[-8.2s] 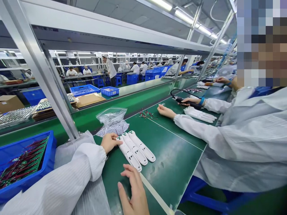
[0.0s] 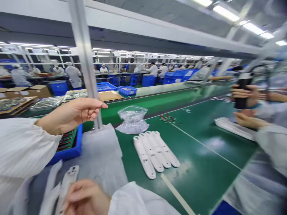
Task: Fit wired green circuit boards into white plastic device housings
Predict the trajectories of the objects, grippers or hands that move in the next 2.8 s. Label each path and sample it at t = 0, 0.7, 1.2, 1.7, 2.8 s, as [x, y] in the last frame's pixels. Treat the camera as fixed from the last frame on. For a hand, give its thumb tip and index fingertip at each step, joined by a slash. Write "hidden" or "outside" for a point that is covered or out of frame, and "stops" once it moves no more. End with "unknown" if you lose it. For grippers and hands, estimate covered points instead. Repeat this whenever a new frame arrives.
white plastic housing: [66, 186] [60, 207] [68, 203] [80, 183] [79, 184]
left hand: [98, 105]/[107, 107] outside outside outside outside
right hand: [66, 190]/[66, 205] [61, 206]/outside [59, 201]/[70, 200] [78, 177]/[80, 179] [79, 177]/[72, 172]

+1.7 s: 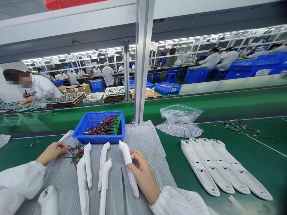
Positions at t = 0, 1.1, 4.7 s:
wired green circuit board: [71, 149] [73, 160] [115, 151]
left hand: [72, 149]/[65, 151] [76, 159]/[74, 156] [117, 150]/[120, 153]
right hand: [128, 163]/[130, 165] [131, 163]/[125, 157] [119, 184]/[118, 169]

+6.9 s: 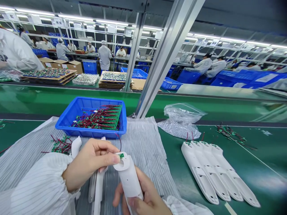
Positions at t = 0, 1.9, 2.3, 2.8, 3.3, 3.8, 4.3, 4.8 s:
white plastic housing: [131, 184] [189, 167] stops
white plastic housing: [99, 192] [99, 192] [99, 192] [99, 192] [98, 198] [130, 179] [147, 155] [148, 177]
wired green circuit board: [121, 156] [180, 141] stops
wired green circuit board: hidden hidden hidden hidden hidden [55, 144] [51, 159] outside
left hand: [122, 157]/[121, 159] [193, 146]/[188, 142] [80, 128]/[83, 130] [51, 149]/[48, 151] [61, 147]/[52, 151] [56, 146]/[52, 149] [47, 162]/[49, 162] [136, 211]/[124, 207]
right hand: [126, 201]/[116, 167] [113, 212]/[115, 201] [119, 208]/[120, 204] [81, 204]/[93, 186] [98, 203]/[99, 162] [135, 173]/[122, 160] [154, 150]/[145, 143] [155, 209]/[145, 168]

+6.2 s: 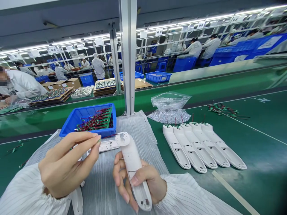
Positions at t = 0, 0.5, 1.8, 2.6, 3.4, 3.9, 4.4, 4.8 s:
white plastic housing: [134, 170] [132, 177] [134, 175] [186, 152] [189, 160] stops
white plastic housing: [107, 146] [107, 146] [107, 146] [107, 146] [107, 146] [102, 145] [111, 160] [115, 163]
wired green circuit board: [100, 140] [116, 144] [121, 142] [169, 121] [174, 134] stops
wired green circuit board: hidden hidden hidden hidden hidden [64, 144] [62, 142] [96, 140]
left hand: [96, 141]/[101, 142] [111, 144]/[118, 143] [123, 141]/[124, 140] [174, 124]/[168, 123] [63, 124]/[69, 119] [64, 144]/[60, 147] [55, 142]/[52, 145] [81, 138]/[81, 143]
right hand: [133, 183]/[116, 162] [135, 200]/[114, 175] [138, 193]/[121, 175] unknown

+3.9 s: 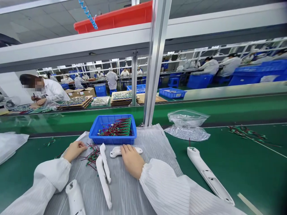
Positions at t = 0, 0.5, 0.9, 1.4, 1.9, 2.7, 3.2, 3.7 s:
white plastic housing: [126, 151] [138, 165] [142, 167] [142, 167] [139, 168] [142, 164] [140, 162] [139, 161]
wired green circuit board: [88, 146] [89, 144] [128, 144] [128, 144] [127, 149] stops
left hand: [89, 146]/[85, 148] [84, 143]/[82, 145] [117, 142]/[116, 145] [117, 137]/[118, 140] [125, 148]/[126, 155] [126, 150]/[127, 153] unknown
right hand: [125, 154]/[120, 146] [134, 152]/[131, 158] [138, 153]/[132, 158] [138, 154]/[132, 166] [135, 164]/[128, 171] [138, 164]/[129, 171] unknown

